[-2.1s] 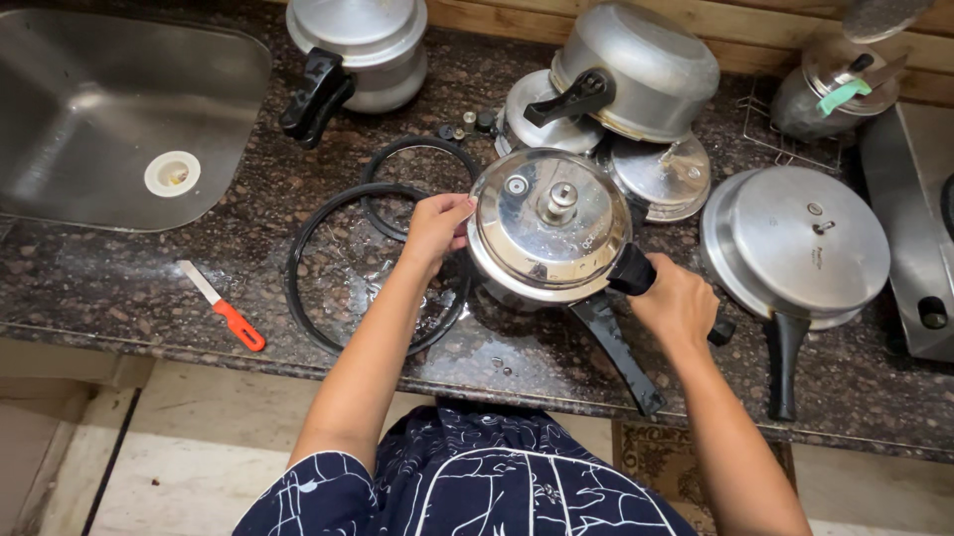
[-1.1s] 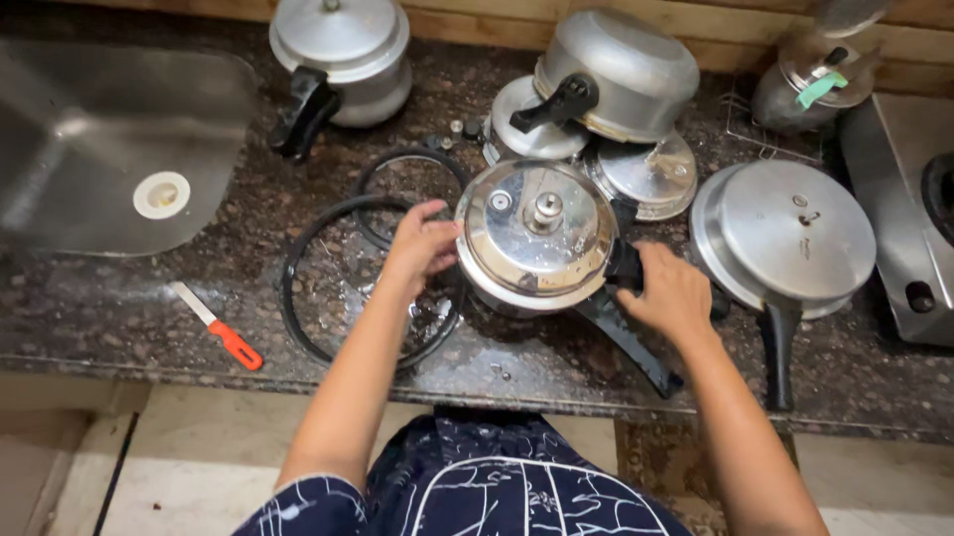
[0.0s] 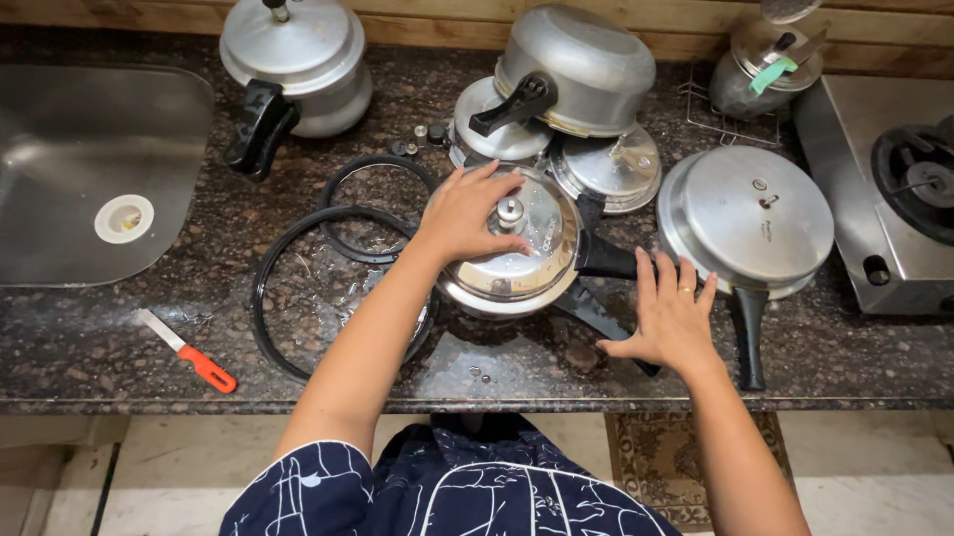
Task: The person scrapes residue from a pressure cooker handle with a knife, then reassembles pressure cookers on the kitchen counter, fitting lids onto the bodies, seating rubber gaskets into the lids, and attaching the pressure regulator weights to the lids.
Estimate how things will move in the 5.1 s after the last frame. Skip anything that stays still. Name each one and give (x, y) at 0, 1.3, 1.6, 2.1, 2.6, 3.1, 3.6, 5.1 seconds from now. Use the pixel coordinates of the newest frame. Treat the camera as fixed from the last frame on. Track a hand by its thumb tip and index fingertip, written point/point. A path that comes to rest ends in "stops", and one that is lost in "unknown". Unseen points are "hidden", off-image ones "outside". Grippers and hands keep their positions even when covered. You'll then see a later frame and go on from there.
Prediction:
left hand: (526, 252)/(519, 177) (516, 252)/(517, 184) (512, 253)/(517, 187) (509, 254)/(517, 187) (510, 256)/(521, 190) (507, 248)/(514, 199) (505, 237)/(501, 202) (473, 269)/(431, 207)
right hand: (605, 349)/(645, 248) (604, 332)/(634, 269) (603, 327)/(632, 279) (608, 315)/(629, 288) (608, 317)/(629, 292) (609, 330)/(633, 294) (619, 332)/(641, 313) (536, 357)/(538, 334)

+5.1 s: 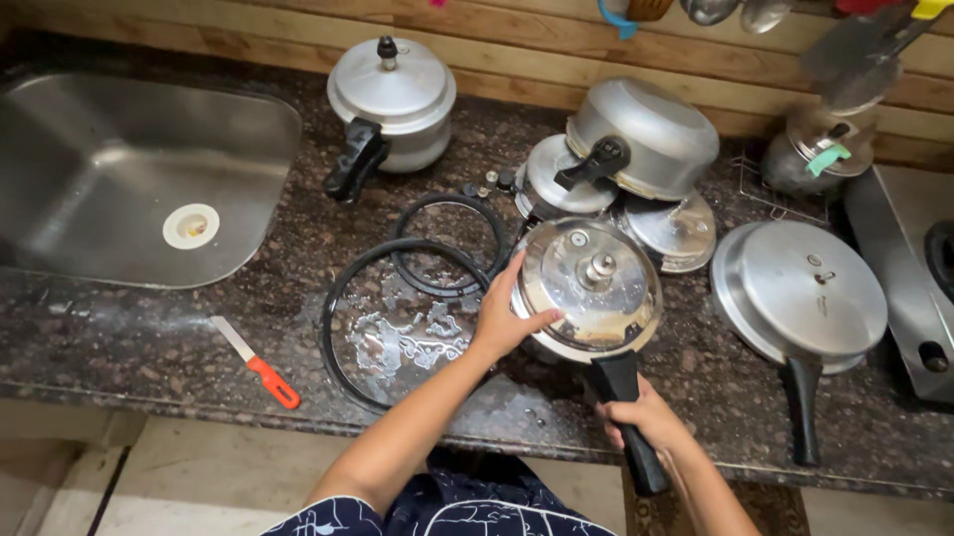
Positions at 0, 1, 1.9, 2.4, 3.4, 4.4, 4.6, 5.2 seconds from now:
shiny steel pressure cooker lid: (587, 287) (562, 269) (477, 63) (469, 49) (488, 68) (496, 81) (496, 81) (505, 88)
steel pressure cooker body: (574, 345) (555, 332) (483, 144) (470, 117) (485, 126) (486, 132) (486, 132) (498, 141)
aluminium pressure cooker with lid and black weight: (392, 103) (392, 103) (388, 102) (379, 93) (378, 78) stops
left hand: (558, 316)/(520, 252) (542, 305)/(495, 226) (366, 182)/(324, 158) (363, 180)/(361, 178) (352, 165)/(353, 164) (476, 229)/(479, 202) (486, 226)/(499, 206) (441, 197)/(452, 185)
right hand: (607, 410)/(607, 388) (606, 409)/(603, 392) (520, 209)/(520, 203) (485, 159)/(487, 157) (484, 165)/(486, 167) (590, 261)/(581, 258) (602, 223)/(587, 224) (585, 263)/(593, 261)

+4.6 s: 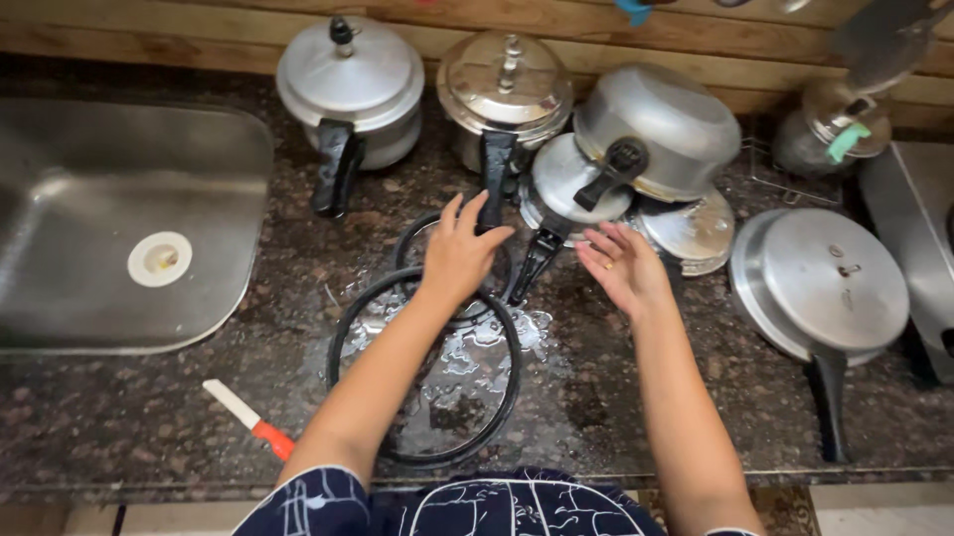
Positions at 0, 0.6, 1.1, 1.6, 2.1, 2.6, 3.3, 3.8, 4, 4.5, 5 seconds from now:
large wide aluminium cooker body: (657, 131) (657, 131) (657, 131) (668, 128) (677, 137) (675, 141) (664, 147) stops
small aluminium cooker body: (572, 186) (572, 186) (573, 185) (569, 185) (554, 252) (531, 312) (551, 305) (544, 303) (543, 299) (556, 297) (576, 300)
small aluminium cooker lid: (686, 228) (686, 228) (686, 228) (686, 228) (686, 228) (686, 228) (670, 244) (684, 265) (685, 274) (668, 285) (687, 282)
left hand: (496, 253)/(510, 231) (441, 226)/(453, 212) (547, 285)/(524, 238) (551, 278)/(527, 244) (504, 357)/(489, 314) (465, 422)/(459, 368) (477, 412)/(473, 357) (474, 409)/(468, 356) (478, 407)/(471, 353) (492, 405)/(487, 355) (483, 393)/(495, 356)
right hand: (623, 229)/(604, 228) (604, 270)/(610, 264) (630, 195)/(616, 207) (632, 189)/(630, 196) (640, 201)/(635, 208) (621, 219)/(613, 222) (664, 335)/(687, 324) (698, 374)/(728, 344) (702, 384)/(729, 355) (687, 397)/(710, 378) (691, 417)/(700, 382)

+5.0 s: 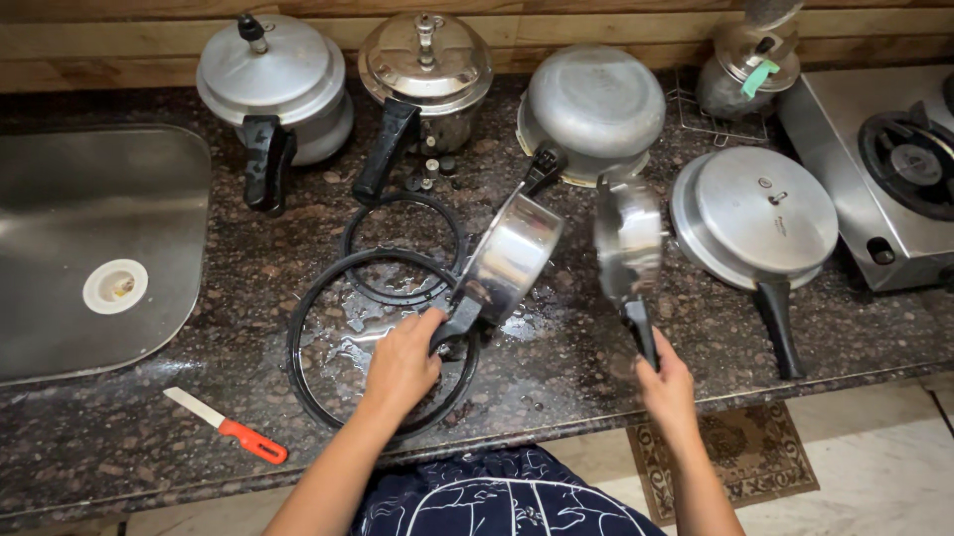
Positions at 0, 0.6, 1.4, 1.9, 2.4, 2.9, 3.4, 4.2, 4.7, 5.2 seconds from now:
small aluminium cooker body: (510, 256) (570, 268) (632, 302) stops
small aluminium cooker lid: (628, 238) (737, 247) (652, 246) (434, 274) (363, 294) (346, 298) (363, 302) (394, 289) (392, 292) (386, 288)
small black rubber gasket ring: (402, 249) (402, 249) (402, 249) (402, 249) (404, 244) (405, 239) (428, 227) (483, 223) (486, 233) (563, 206)
left hand: (434, 355)/(440, 318) (494, 341)/(517, 321) (585, 369)/(585, 348) (376, 303)/(372, 284) (322, 333)/(298, 307) (307, 338)/(287, 314) (319, 339)/(303, 311) (338, 314)/(332, 291) (335, 315)/(329, 291) (331, 314)/(324, 291)
right hand: (639, 360)/(645, 327) (723, 389)/(722, 375) (688, 396)/(684, 386) (540, 380)/(519, 362) (472, 247)/(484, 250) (447, 233)/(454, 212) (479, 215)/(485, 189) (544, 211)/(536, 191) (575, 193)/(562, 184) (597, 178)/(586, 153)

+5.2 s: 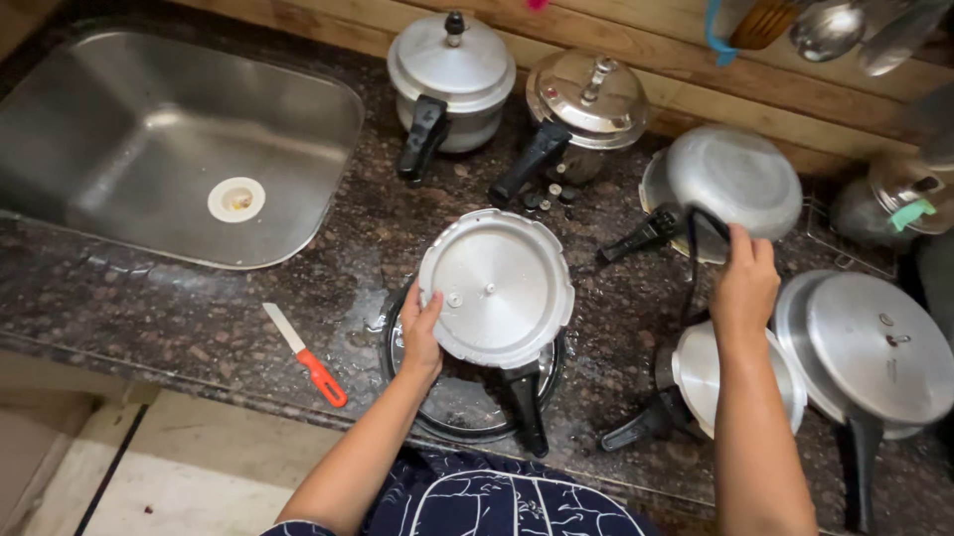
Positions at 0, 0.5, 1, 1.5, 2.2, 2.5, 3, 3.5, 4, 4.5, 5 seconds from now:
small aluminium cooker lid: (495, 289) (522, 290) (526, 295) (531, 300) (531, 289) (534, 287) (534, 281) (526, 271) (543, 341) stops
small black rubber gasket ring: (704, 272) (580, 291) (536, 299) (534, 302) (535, 291) (538, 290) (537, 286) (530, 275) (545, 341) stops
left hand: (438, 294)/(434, 271) (458, 289)/(460, 267) (460, 292)/(465, 270) (479, 303)/(476, 273) (471, 314)/(468, 261) (474, 308)/(472, 256) (474, 301)/(471, 255) (492, 322)/(476, 278) (495, 336)/(503, 290) (492, 337)/(507, 285) (491, 334)/(510, 287)
right hand: (733, 257)/(731, 230) (662, 258)/(660, 241) (597, 277)/(598, 251) (593, 269)/(586, 247) (529, 368)/(527, 355) (524, 357)/(526, 351) (534, 357)/(519, 352) (583, 296)/(609, 254) (588, 291)/(575, 252) (554, 280)/(551, 263) (558, 289)/(548, 269)

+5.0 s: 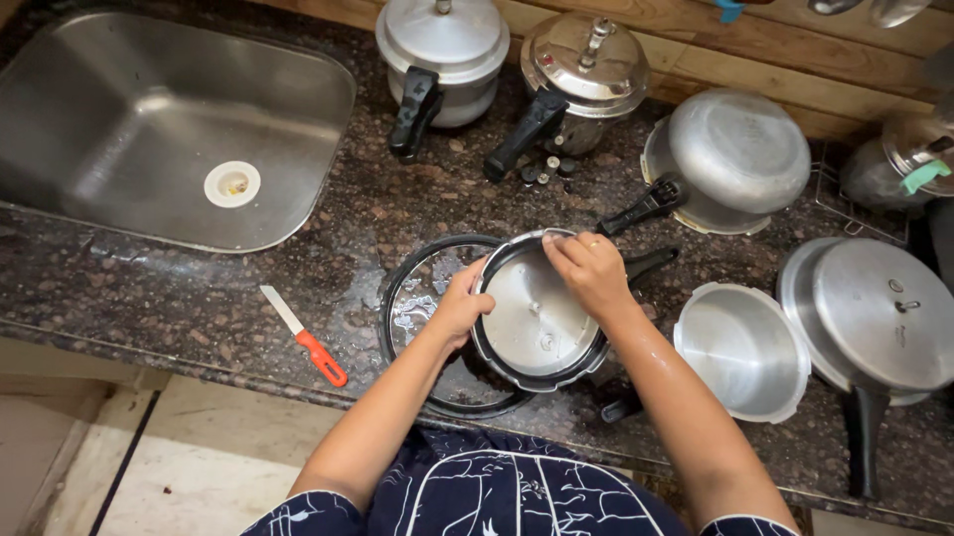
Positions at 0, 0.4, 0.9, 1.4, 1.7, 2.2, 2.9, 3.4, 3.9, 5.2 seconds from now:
small aluminium cooker lid: (540, 310) (547, 309) (545, 315) (536, 296) (532, 301) (532, 305) (527, 298) (525, 298) (505, 286) (498, 299)
small black rubber gasket ring: (541, 311) (549, 311) (546, 316) (536, 297) (532, 303) (533, 307) (529, 300) (527, 300) (505, 290) hidden
left hand: (493, 307)/(510, 259) (493, 305)/(511, 260) (490, 304)/(510, 261) (480, 299)/(492, 249) (478, 303)/(492, 252) (479, 306)/(491, 258) (466, 298)/(484, 248) (465, 290)/(487, 245) (477, 271)/(491, 218) (447, 255)/(445, 254)
right hand: (559, 258)/(547, 238) (536, 262)/(528, 241) (532, 271)/(521, 250) (573, 242)/(584, 222) (574, 252)/(570, 232) (572, 258)/(565, 239) (597, 248)/(598, 244) (596, 265)/(597, 253) (589, 332)/(580, 305) (579, 330)/(566, 292)

